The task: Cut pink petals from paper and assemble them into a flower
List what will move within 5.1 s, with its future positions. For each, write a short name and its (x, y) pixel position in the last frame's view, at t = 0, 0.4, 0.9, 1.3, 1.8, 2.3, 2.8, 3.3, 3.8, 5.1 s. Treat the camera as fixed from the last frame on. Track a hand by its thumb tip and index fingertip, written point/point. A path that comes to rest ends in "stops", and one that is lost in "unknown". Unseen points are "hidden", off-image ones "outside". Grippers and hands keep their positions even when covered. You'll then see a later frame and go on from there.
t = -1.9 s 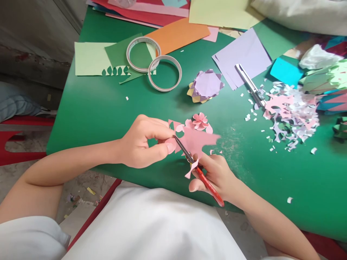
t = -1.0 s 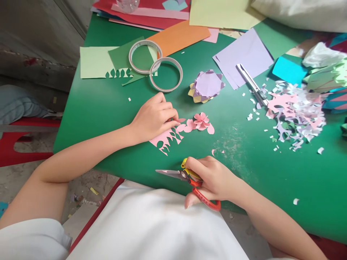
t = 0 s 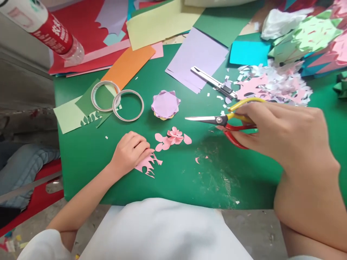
scissors with red and yellow handles: (225, 121) (215, 119) (220, 121) stops
pink paper sheet with cutouts: (145, 162) (157, 155) (165, 153) (164, 144) (159, 149) (159, 150) (159, 151) (160, 149) (158, 145) (158, 145)
flat pink petal cutout: (162, 142) (162, 142) (171, 143) (166, 140) (161, 139) (163, 139) (166, 143) (169, 140) (166, 141) (166, 141)
left hand: (153, 147)/(147, 149) (154, 140)/(153, 144) (167, 141)/(167, 144) (161, 137)/(164, 142) (175, 144)/(167, 148) (167, 142)/(165, 149) (165, 145)/(165, 146) (162, 141)/(168, 145) (175, 141)/(168, 138) (162, 138)/(171, 143)
right hand: (229, 121)/(237, 115) (219, 124)/(222, 115) (181, 135)/(185, 137) (185, 133)/(186, 137) (180, 141)/(181, 147) (178, 140)/(180, 144) (179, 139)/(179, 139) (180, 131)/(181, 135) (177, 134)/(178, 137) (182, 138)/(179, 139)

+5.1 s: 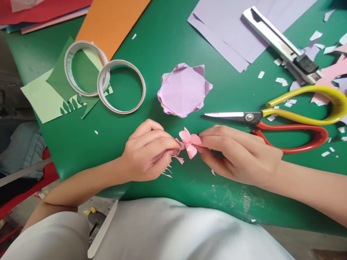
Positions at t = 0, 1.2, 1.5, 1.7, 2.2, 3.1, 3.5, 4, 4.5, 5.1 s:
pink paper flower: (189, 142) (183, 155) (185, 153) (183, 152) (186, 149) (183, 144) (182, 143) (184, 141) stops
left hand: (169, 144)/(180, 153) (182, 152)/(186, 156) (172, 155)/(187, 151) (176, 160)/(185, 145) (182, 151)/(186, 140) (183, 146)/(184, 139) (179, 148)/(186, 139) (180, 145)/(185, 145) (182, 144)/(185, 144) (184, 145)/(187, 138)
right hand: (198, 145)/(195, 150) (196, 152)/(189, 157) (197, 148)/(193, 154) (199, 149)/(190, 156) (197, 144)/(193, 152) (187, 152)/(189, 146) (192, 146)/(193, 149) (193, 143)/(189, 148) (193, 140)/(188, 146) (192, 139)/(190, 144)

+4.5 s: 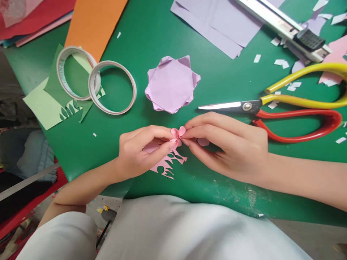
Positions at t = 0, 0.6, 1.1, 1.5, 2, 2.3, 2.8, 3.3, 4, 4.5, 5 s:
pink paper flower: (177, 136) (179, 137) (179, 138) (178, 141) (179, 139) (177, 145) (176, 148) (176, 153) (179, 156) (181, 158) (181, 162)
left hand: (177, 140)/(179, 140) (179, 141)/(181, 134) (179, 141)/(181, 135) (182, 145)/(180, 136) (176, 139)/(179, 140) (174, 140)/(176, 145) (179, 145)/(178, 150) (180, 155)/(175, 154) (183, 158)/(179, 158) (186, 163)/(178, 163) (189, 163)/(178, 163)
right hand: (187, 136)/(182, 142) (186, 135)/(184, 140) (188, 137)/(186, 145) (187, 138)/(184, 145) (189, 139)/(188, 143) (185, 144)/(185, 147) (187, 148)/(184, 154) (194, 151)/(186, 146) (193, 152)/(191, 161) (194, 147)/(187, 154) (189, 154)/(191, 162)

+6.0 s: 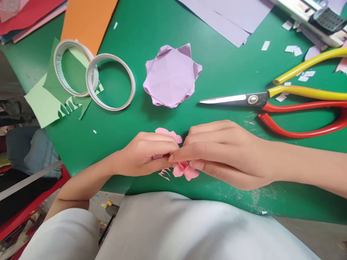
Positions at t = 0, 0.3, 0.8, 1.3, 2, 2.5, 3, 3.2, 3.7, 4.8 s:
pink paper sheet with cutouts: (164, 172) (164, 172) (164, 172) (164, 172) (163, 157) (144, 129) (137, 128) stops
pink paper flower: (186, 168) (184, 163) (177, 146) (180, 137) (184, 136) (187, 142) (188, 136) (189, 136) (186, 145) (185, 146)
left hand: (182, 160)/(171, 168) (185, 164)/(175, 165) (180, 144)/(172, 147) (176, 140)/(175, 141) (176, 138)/(180, 138) (172, 138)/(185, 140) (170, 137)/(184, 134) (173, 138)/(184, 133) (180, 137)/(181, 142) (184, 141)/(179, 138)
right hand: (189, 159)/(174, 165) (191, 155)/(180, 162) (199, 149)/(190, 139) (185, 149)/(189, 146) (188, 144)/(192, 139) (190, 151)/(190, 143) (188, 140)/(190, 142) (188, 139)/(192, 141) (190, 139)/(193, 148) (188, 142)/(182, 147)

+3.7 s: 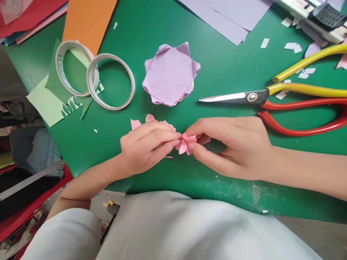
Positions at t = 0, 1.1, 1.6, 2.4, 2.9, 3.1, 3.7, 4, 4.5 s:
pink paper flower: (185, 143) (184, 144) (185, 145) (185, 144) (184, 150) (180, 149) (181, 140) stops
left hand: (179, 136)/(180, 141) (183, 139)/(179, 136) (187, 143)/(177, 142) (181, 136)/(177, 142) (189, 150)/(177, 149) (180, 147)/(174, 148) (179, 138)/(177, 142) (176, 134)/(177, 139) (179, 137)/(181, 141)
right hand: (190, 138)/(192, 146) (188, 140)/(181, 145) (185, 140)/(185, 143) (194, 147)/(190, 139) (199, 147)/(192, 141) (194, 146)/(190, 135) (192, 141)/(194, 135) (191, 136)/(189, 133) (191, 133)/(185, 143)

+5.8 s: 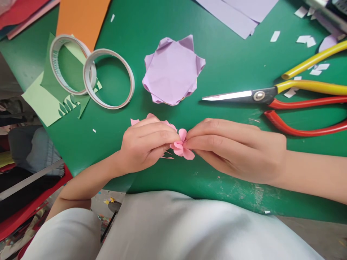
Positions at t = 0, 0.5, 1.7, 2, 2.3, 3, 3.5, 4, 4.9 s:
left hand: (175, 134)/(179, 148) (178, 140)/(180, 151) (179, 140)/(179, 144) (178, 140)/(176, 144) (177, 139)/(176, 138) (180, 142)/(178, 143) (186, 145)/(177, 137) (184, 139)/(179, 147) (172, 132)/(175, 143)
right hand: (193, 143)/(183, 155) (196, 141)/(190, 150) (195, 136)/(192, 145) (194, 136)/(189, 145) (194, 135)/(188, 144) (193, 137)/(192, 145) (192, 138)/(188, 146) (192, 137)/(190, 147) (193, 147)/(194, 146)

